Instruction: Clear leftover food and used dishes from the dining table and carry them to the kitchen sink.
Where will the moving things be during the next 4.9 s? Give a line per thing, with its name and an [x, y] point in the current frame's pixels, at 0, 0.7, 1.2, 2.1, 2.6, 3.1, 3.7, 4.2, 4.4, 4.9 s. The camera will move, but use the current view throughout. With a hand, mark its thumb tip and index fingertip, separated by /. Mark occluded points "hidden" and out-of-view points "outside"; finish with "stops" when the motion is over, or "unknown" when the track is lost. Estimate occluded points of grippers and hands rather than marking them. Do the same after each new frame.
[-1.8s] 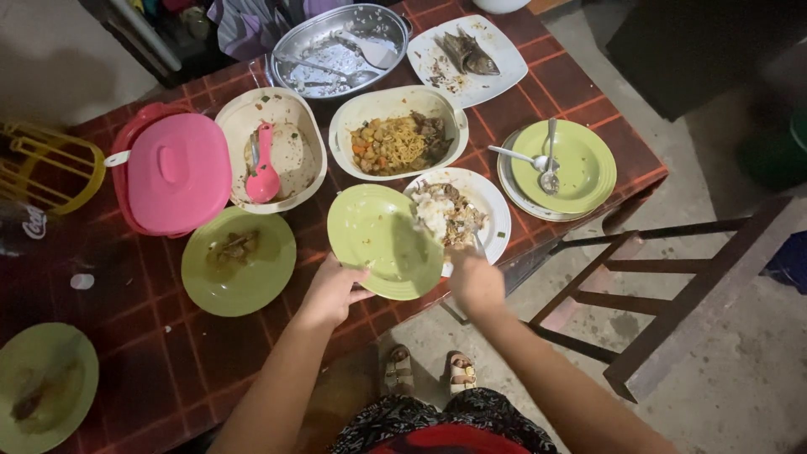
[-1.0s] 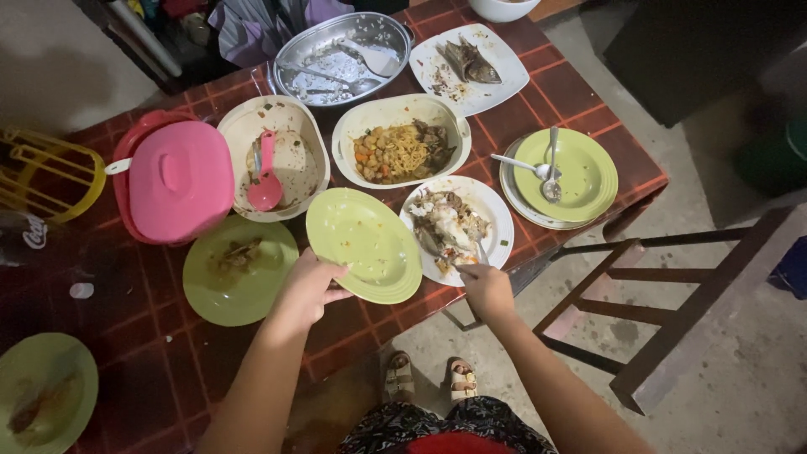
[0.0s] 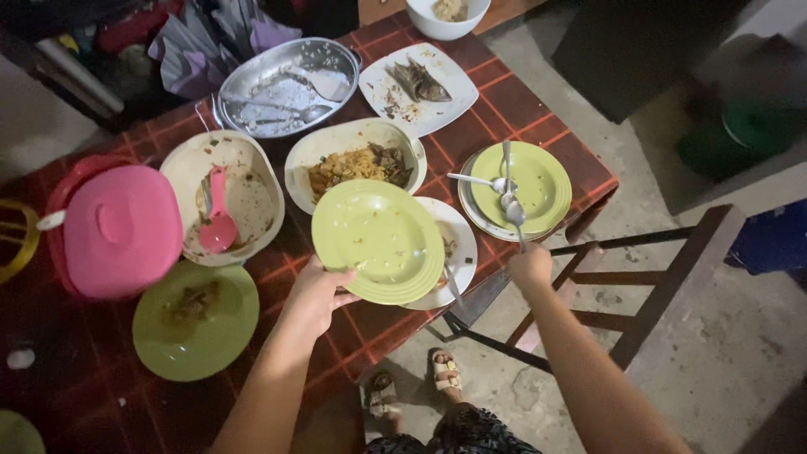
green plate: [377, 241] [454, 223] [498, 210] hidden hidden hidden hidden hidden hidden hidden
green plate: [195, 319] [195, 319] [195, 319] [195, 319] [195, 319] [260, 316] [398, 266] [391, 269] [383, 274] [365, 285]
green plate: [521, 187] [521, 187] [570, 184] [533, 192] [540, 187] stops
metal spoon: [480, 180] [480, 180] [520, 190] [487, 194] [495, 187] stops
metal spoon: [507, 174] [507, 174] [547, 177] [511, 178] [521, 175] stops
metal spoon: [517, 223] [539, 213] [562, 201] [529, 204] [536, 199] stops
metal fork: [451, 284] [451, 284] [451, 284] [451, 284] [450, 279] [448, 274] [436, 284] [437, 271] [416, 288] [402, 289]
left hand: [352, 271]/[347, 254] [437, 243]/[422, 224] [484, 228]/[474, 215] [435, 252]/[424, 239] [226, 356]/[224, 360] [260, 366]/[239, 353] [376, 308]/[370, 293] [373, 307]/[366, 291] [365, 313]/[357, 295] [339, 321]/[334, 299]
right hand: [519, 255]/[517, 241] [573, 219]/[574, 224] [614, 203]/[606, 204] [566, 208]/[571, 203] [427, 279]/[428, 266] [451, 299]/[463, 281] [455, 293]/[450, 281] [455, 291]/[451, 279] [443, 317]/[433, 305] [434, 325]/[416, 303]

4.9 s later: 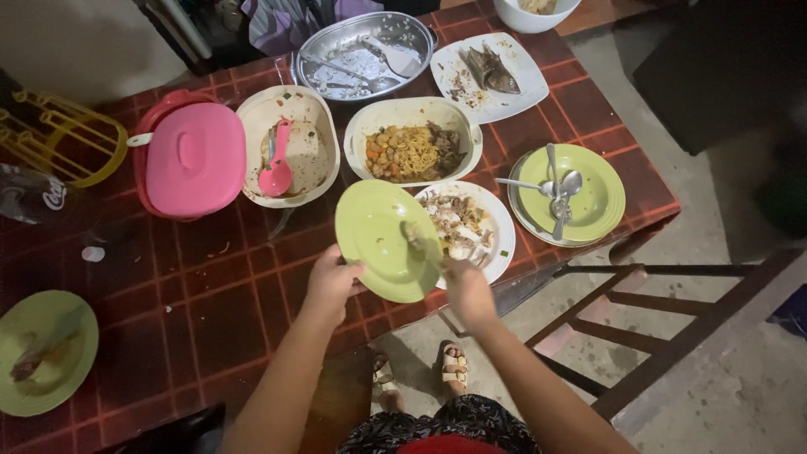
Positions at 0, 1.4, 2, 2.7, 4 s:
green plate: [388, 241] [503, 213] hidden hidden hidden
green plate: [44, 352] [44, 352] [44, 352] [44, 352] [8, 393]
green plate: [571, 192] [569, 200] [541, 206] [565, 181] [565, 181]
metal spoon: [526, 184] [534, 196] [513, 211] [531, 185] [531, 185]
metal spoon: [554, 177] [572, 177] [556, 182] [579, 150] [579, 150]
metal spoon: [566, 203] [593, 197] [580, 199] [608, 170] [608, 170]
metal spoon: [56, 334] [56, 334] [56, 334] [56, 334] [25, 373]
metal fork: [424, 247] [481, 263] stops
left hand: [362, 263]/[360, 245] [490, 227]/[485, 213] [543, 222]/[537, 219] [383, 231]/[377, 228] [31, 432]/[11, 435]
right hand: [449, 285]/[435, 264] [631, 208]/[631, 208] [613, 210]/[613, 215] [486, 218]/[499, 196] [130, 349]/[123, 344]

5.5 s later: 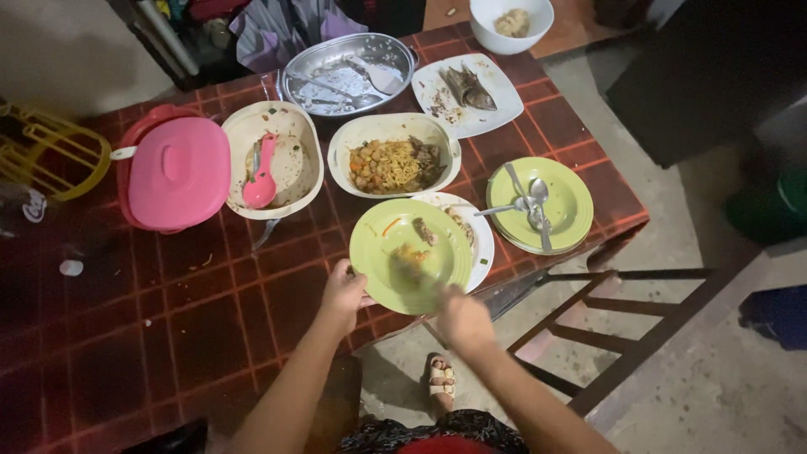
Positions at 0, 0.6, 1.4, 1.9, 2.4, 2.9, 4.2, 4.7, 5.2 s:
green plate: [410, 256] [406, 249] [407, 246] [399, 243] [392, 231] [423, 242] [431, 219] [492, 195] [496, 165]
green plate: [541, 203] [541, 203] [541, 203] [541, 203] [541, 203] [541, 203] [541, 203] [541, 203] [524, 217]
metal spoon: [502, 208] [502, 208] [502, 208] [502, 208] [502, 208] [502, 208] [502, 208] [502, 208] [493, 223]
metal spoon: [542, 212] [542, 212] [542, 212] [542, 212] [542, 212] [542, 212] [542, 212] [542, 212] [556, 196]
metal spoon: [425, 277] [426, 247] [449, 244] [458, 245] [465, 268] [494, 244] [550, 224] stops
metal fork: [444, 286] [444, 286] [444, 286] [444, 286] [444, 286] hidden [544, 224] [538, 236] [534, 244]
left hand: [367, 274]/[366, 266] [363, 268]/[362, 258] [360, 258]/[360, 250] [354, 254]/[353, 244] [344, 246]/[341, 237] [381, 253]/[378, 241] [397, 226]/[385, 217] [428, 218]/[420, 212] [422, 198]/[416, 195]
right hand: [440, 305]/[438, 288] [434, 280]/[431, 265] [472, 274]/[466, 267] [460, 278]/[467, 271] [458, 301]/[477, 294] [511, 267]/[510, 259] [545, 251]/[545, 238] [558, 239]/[571, 236] [576, 221]/[570, 221]

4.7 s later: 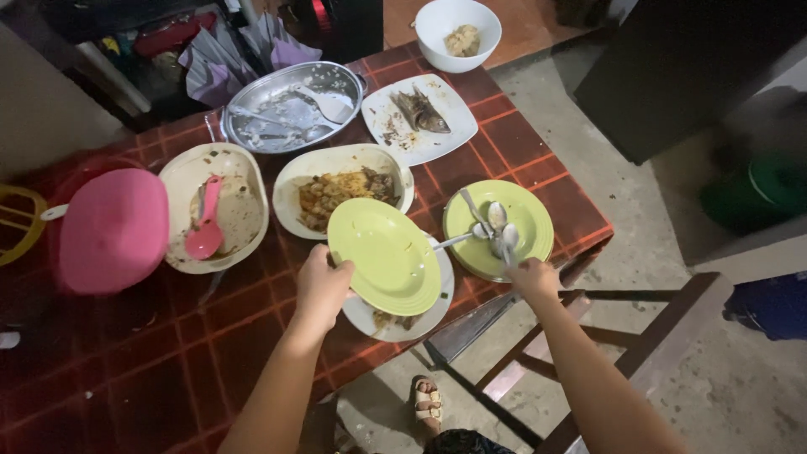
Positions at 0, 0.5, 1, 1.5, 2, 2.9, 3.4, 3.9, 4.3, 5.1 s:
green plate: [385, 256] [383, 228] [412, 212] [472, 220] hidden hidden hidden hidden hidden hidden
green plate: [499, 227] [499, 226] [507, 206] [489, 220] [493, 233] stops
pink lid: [113, 231] [113, 231] [113, 231] [113, 231] [113, 231] [60, 222] [82, 234] [128, 193] [151, 205] [125, 206]
red serving dish: [100, 219] [100, 219] [100, 219] [100, 219] [100, 219] [100, 219] [100, 219] [72, 226] [71, 218] [118, 274]
cream serving dish: [213, 207] [213, 207] [213, 207] [213, 207] [213, 207] [213, 207] [213, 207] [213, 207] [213, 207] [154, 204]
cream serving spoon: [54, 213] [54, 213] [54, 213] [54, 213] [54, 213] [54, 213] [54, 213] [54, 213] [54, 213] [71, 253]
metal spoon: [462, 237] [462, 239] [473, 224] [458, 240] [457, 253] stops
metal spoon: [477, 212] [473, 213] [481, 193] [462, 211] stops
metal spoon: [498, 227] [500, 227] [511, 207] [491, 222] [490, 236] stops
metal spoon: [508, 246] [513, 240] [525, 221] [509, 231] [510, 242] stops
metal fork: [497, 258] [503, 260] [519, 237] [505, 242] hidden hidden hidden hidden hidden hidden
left hand: [352, 262]/[346, 255] [349, 238]/[345, 233] [384, 222]/[378, 221] [436, 237]/[420, 221] [415, 232]/[407, 223] [51, 257]/[32, 243] outside/[6, 237] [0, 296]/[13, 305] [17, 274]/[22, 275] [129, 325]/[127, 326]
right hand: [514, 265]/[528, 260] [536, 242]/[532, 241] [550, 219]/[541, 218] [527, 227]/[523, 225] [502, 230]/[524, 218] [182, 263]/[187, 255] [76, 244]/[98, 234] [41, 211]/[59, 202] [117, 242]/[142, 229] [177, 239]/[184, 232]

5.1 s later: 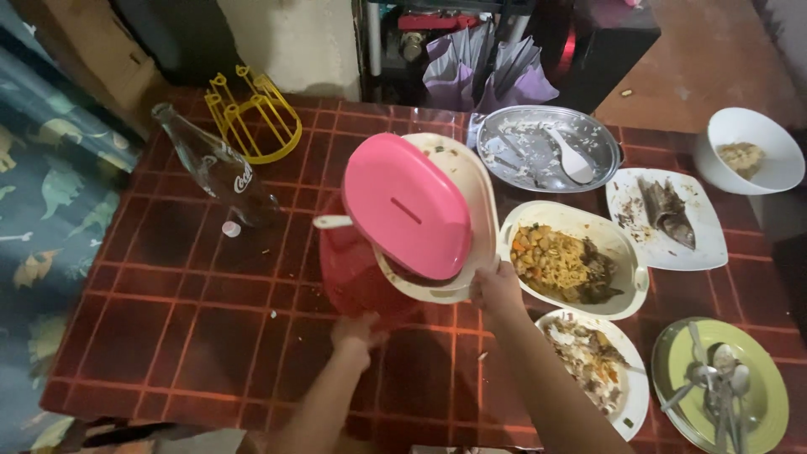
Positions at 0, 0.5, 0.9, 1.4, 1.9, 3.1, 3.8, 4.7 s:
pink lid: [406, 207] [426, 248] [417, 273] [398, 289] [404, 308] [491, 362] outside hidden
red serving dish: [369, 261] [400, 284] [400, 284] hidden hidden hidden outside hidden
cream serving dish: [435, 218] [456, 253] [441, 272] [418, 276] [420, 303] [495, 367] outside hidden
cream serving spoon: [334, 222] [337, 211] [341, 198] [425, 280] [419, 290] [512, 355] outside hidden
left hand: [372, 316]/[361, 312] [373, 277]/[367, 266] [303, 230]/[294, 219] [329, 227]/[328, 236] [371, 282]/[336, 269] [446, 410]/[438, 395] outside unknown
right hand: [478, 273]/[483, 268] [505, 299]/[505, 290] [502, 301]/[504, 291] [479, 306]/[479, 293] [627, 374]/[625, 374] [666, 444]/[651, 431] unknown

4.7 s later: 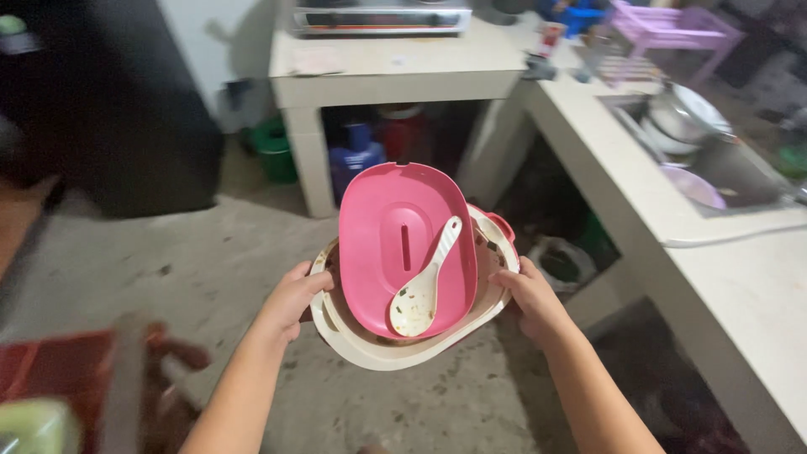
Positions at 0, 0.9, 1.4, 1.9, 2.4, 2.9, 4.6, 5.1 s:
green plate: outside outside outside outside outside outside outside [277, 228]
round white plate: outside outside outside outside outside outside outside [281, 239]
pink lid: [407, 250] [667, 166] [639, 115] [630, 98] hidden hidden hidden hidden
red serving dish: [415, 277] [647, 196] [626, 134] [625, 116] hidden hidden hidden hidden
cream serving dish: [410, 285] [648, 188] [625, 127] [623, 108] hidden hidden hidden hidden
cream serving spoon: [425, 280] [653, 195] [624, 132] [617, 110] hidden hidden hidden hidden
metal spoon: outside outside outside outside outside outside outside [241, 269]
metal spoon: outside outside outside outside outside outside outside [237, 224]
metal spoon: outside outside outside outside outside outside outside [281, 234]
metal spoon: outside outside outside outside outside outside [14, 216] [307, 230]
metal fork: hidden hidden hidden hidden hidden hidden outside [280, 239]
left hand: [330, 278]/[335, 268] [572, 166]/[564, 170] [554, 136]/[551, 142] [469, 141]/[468, 146] [318, 216]/[318, 218] [93, 429]/[102, 421] outside [202, 227]/[211, 215]
right hand: [495, 274]/[494, 257] [675, 246]/[680, 242] [627, 168]/[620, 171] [546, 162]/[544, 162] [379, 153]/[379, 151] [177, 272]/[170, 267] outside [296, 216]/[311, 211]

